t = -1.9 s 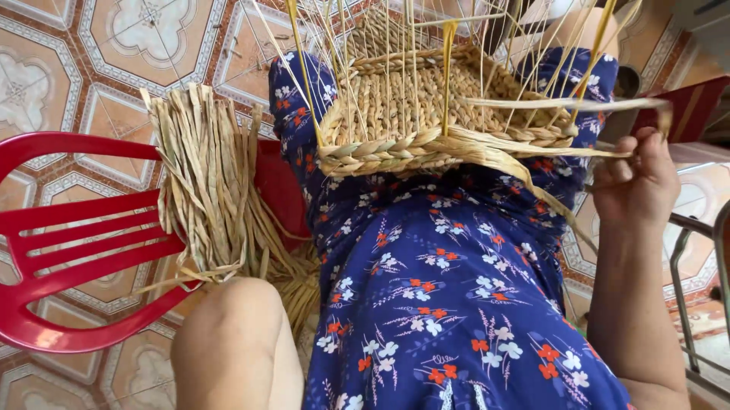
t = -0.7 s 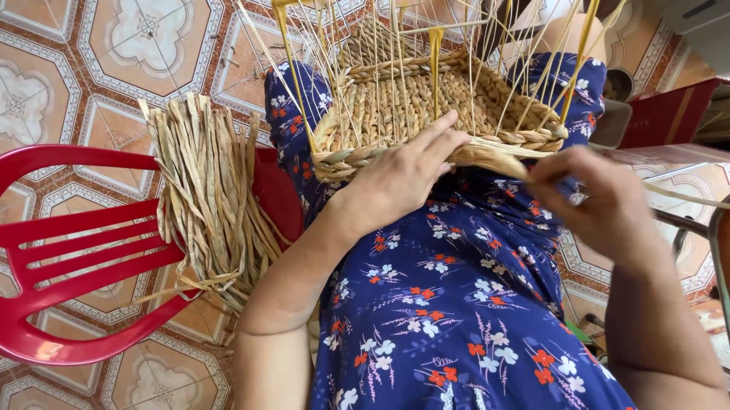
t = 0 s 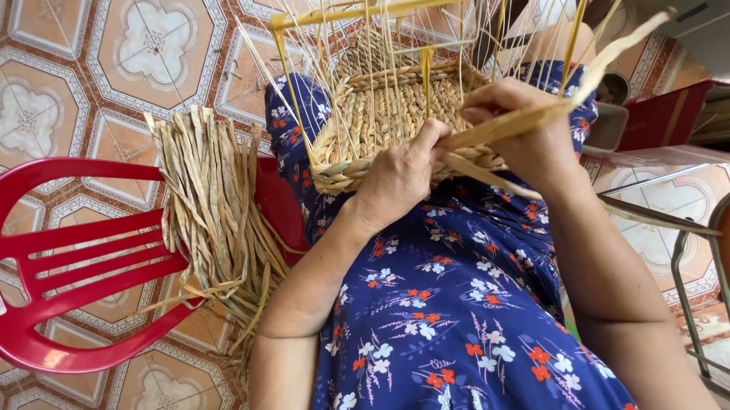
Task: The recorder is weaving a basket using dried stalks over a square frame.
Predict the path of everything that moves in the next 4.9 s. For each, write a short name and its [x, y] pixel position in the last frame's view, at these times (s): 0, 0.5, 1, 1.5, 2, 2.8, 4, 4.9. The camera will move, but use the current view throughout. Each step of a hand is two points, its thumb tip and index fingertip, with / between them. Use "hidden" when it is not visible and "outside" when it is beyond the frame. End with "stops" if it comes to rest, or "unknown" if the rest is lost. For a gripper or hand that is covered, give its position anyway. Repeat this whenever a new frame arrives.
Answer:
woven basket on yellow square frame: [411, 114] [405, 113] [413, 112] [420, 108] [425, 107] [413, 114] [429, 113] [423, 120]
long dried stalk: [547, 112] [547, 182] [582, 105] [519, 146] [513, 159] hidden [529, 148] [625, 110]
short dried stalk: [490, 177] [485, 185] [491, 200] [500, 196] [479, 175] [528, 187] [516, 191] [511, 167]
left hand: [438, 147]/[442, 136] [436, 148]/[441, 141] [446, 137]/[442, 136] [455, 130]/[463, 123] [463, 144]/[464, 135] [457, 157]/[457, 148] [466, 146]/[466, 110] [487, 143]/[478, 135]
right hand: [472, 122]/[472, 108] [462, 115]/[474, 113] [532, 139]/[520, 146] [531, 159]/[543, 139] [502, 193]/[505, 180] [474, 134]/[476, 126] [542, 175]/[554, 163] [554, 148]/[553, 141]

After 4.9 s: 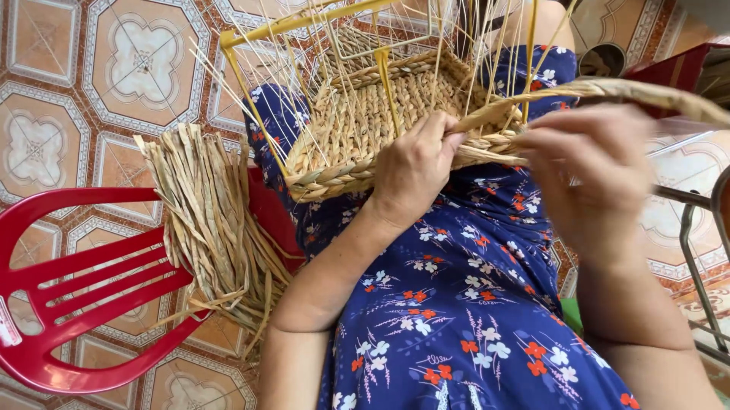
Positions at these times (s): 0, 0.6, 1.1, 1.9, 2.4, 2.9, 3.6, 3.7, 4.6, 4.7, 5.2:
woven basket on yellow square frame: [394, 120] [391, 115] [390, 117] [393, 119] [389, 121] [380, 113] [381, 110] [379, 112] [382, 127] [381, 120] [384, 120]
long dried stalk: [593, 89] [554, 120] [529, 141] [549, 119] [569, 108] [515, 128] [534, 133] [525, 135] [557, 64] [602, 64] [537, 130]
short dried stalk: [490, 157] [408, 192] [506, 181] [517, 156] [509, 171] [508, 185] [488, 163] [494, 157] [494, 149] [499, 150] [529, 157]
left hand: [462, 135]/[453, 129] [456, 129]/[454, 128] [472, 137]/[476, 135] [485, 141]/[473, 131] [466, 132]/[460, 126] [480, 133]/[486, 123] [473, 139]/[466, 73] [484, 155]/[478, 82] [472, 118]/[469, 119] [480, 122]/[478, 123] [509, 127]/[506, 120]
right hand: [521, 137]/[518, 130] [525, 146]/[507, 149] [539, 147]/[549, 131] [543, 130]/[548, 125] [556, 95]/[548, 108] [536, 148]/[535, 113] [504, 191]/[509, 168] [516, 184]/[516, 171] [562, 103]/[547, 104] [553, 120]/[532, 116] [531, 144]/[532, 123]

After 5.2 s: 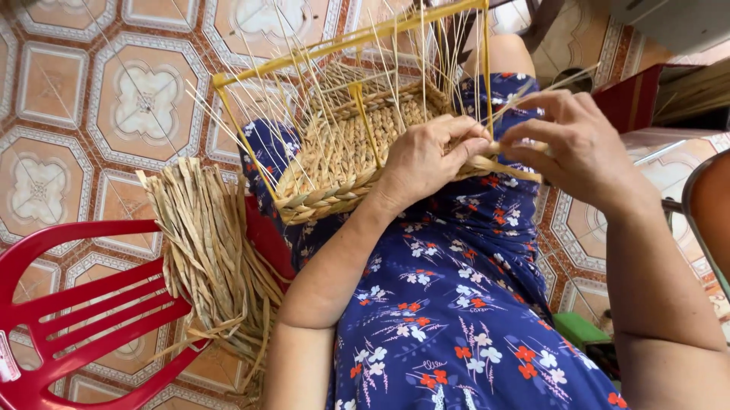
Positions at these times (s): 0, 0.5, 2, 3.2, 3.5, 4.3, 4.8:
long dried stalk: [513, 146] [507, 146] [486, 50] [577, 120] [580, 166] [510, 274] [494, 285]
short dried stalk: [508, 171] [503, 167] [516, 173] [530, 179] [531, 186] [569, 88] [473, 56]
left hand: [486, 144]/[484, 137] [464, 130]/[459, 119] [485, 135]/[478, 137] [508, 146]/[509, 119] [511, 141]/[507, 134] [490, 126]/[492, 96] [479, 96]/[463, 89]
right hand: [509, 159]/[508, 140] [521, 145]/[528, 134] [500, 96]/[488, 73] [696, 101]/[668, 95] [670, 170]/[644, 154] [495, 123]/[499, 111] [495, 142]/[495, 98]

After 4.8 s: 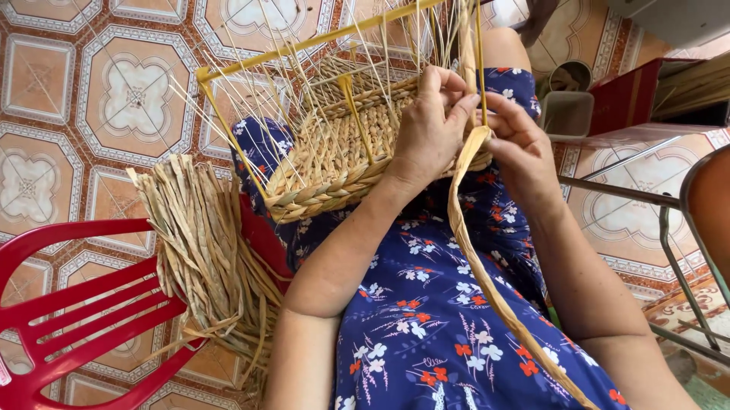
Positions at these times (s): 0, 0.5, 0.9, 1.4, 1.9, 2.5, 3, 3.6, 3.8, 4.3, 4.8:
woven basket on yellow square frame: [363, 137] [365, 133] [365, 134] [364, 134] [367, 131] [374, 121] [365, 132] [361, 128] [362, 129] [364, 129] [369, 127]
long dried stalk: [488, 285] [471, 301] [475, 308] [575, 144] [301, 160] [284, 189] [288, 182] [440, 151] [485, 183] [438, 168] [391, 144]
short dried stalk: [467, 51] [406, 179] [425, 223] [429, 194] [432, 196] [439, 143] [450, 87] [495, 76] hidden hidden hidden
left hand: [472, 93]/[456, 85] [451, 176]/[460, 167] [452, 155]/[466, 126] [450, 99]/[458, 113] [427, 150]/[409, 110] [416, 159]/[414, 145] [449, 115]/[451, 116] [458, 109]/[460, 110] [469, 153]/[468, 147] [414, 168]/[402, 141] [391, 160]/[384, 139]
right hand: [489, 140]/[489, 95] [490, 145]/[499, 110] [483, 125]/[478, 109] [493, 107]/[492, 100] [468, 124]/[466, 113] [478, 121]/[480, 103] [470, 122]/[470, 113] [473, 114]/[473, 111] [463, 116]/[461, 111] [460, 125]/[463, 122] [433, 147]/[429, 127]

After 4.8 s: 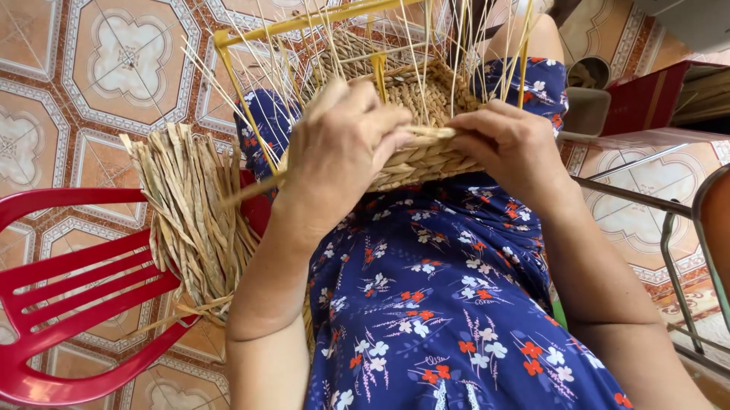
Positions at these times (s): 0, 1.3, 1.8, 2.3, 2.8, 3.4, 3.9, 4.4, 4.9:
woven basket on yellow square frame: [394, 114] [385, 114] [393, 117] [380, 119] [380, 120] [380, 141] [405, 128] [384, 134] [393, 133]
long dried stalk: [416, 133] [308, 140] [421, 116] [302, 221] [387, 192] [346, 233] stops
long flat dried stalk: hidden hidden hidden hidden hidden hidden hidden [175, 176] [365, 203]
left hand: [419, 150]/[412, 127] [422, 161]/[408, 135] [434, 139]/[418, 120] [448, 123]/[441, 121] [403, 155]/[391, 130] [219, 185]/[210, 172] [217, 215]/[211, 218] [173, 201]/[169, 188] [328, 221]/[320, 189]
right hand: [458, 141]/[457, 119] [462, 119]/[469, 111] [447, 137]/[448, 121] [459, 126]/[458, 116] [435, 139]/[433, 126] [502, 131]/[505, 103] [544, 126]/[532, 130] [511, 131]/[502, 123] [451, 185]/[457, 178]

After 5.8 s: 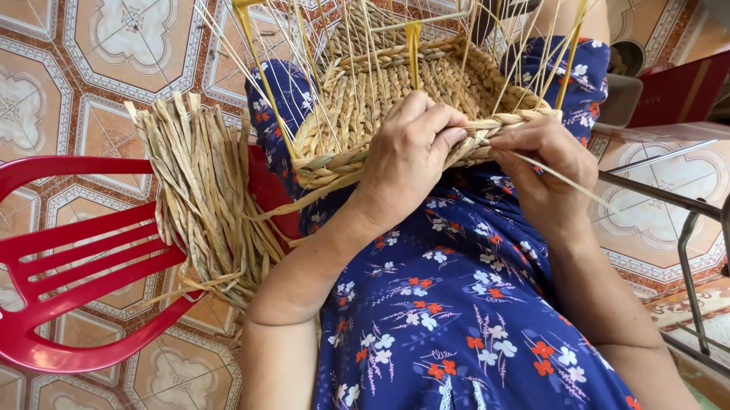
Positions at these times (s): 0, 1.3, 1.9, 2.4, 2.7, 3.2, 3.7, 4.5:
long dried stalk: hidden hidden hidden [377, 141] [313, 153] [290, 175] [376, 217] [374, 223]
long flat dried stalk: [319, 194] [407, 116] [428, 56] [407, 195] [296, 199] [332, 56] [304, 16] [511, 6]
left hand: [465, 134]/[459, 123] [420, 127]/[403, 106] [451, 132]/[447, 127] [411, 158]/[387, 132] [407, 145]/[407, 136] [420, 168]/[406, 142] [404, 109]/[403, 68] [386, 126]/[389, 108]
right hand: [493, 147]/[503, 148] [444, 134]/[448, 119] [463, 111]/[465, 104] [452, 113]/[457, 106] [468, 106]/[470, 93] [432, 123]/[440, 114] [427, 113]/[433, 111] [448, 120]/[443, 111]

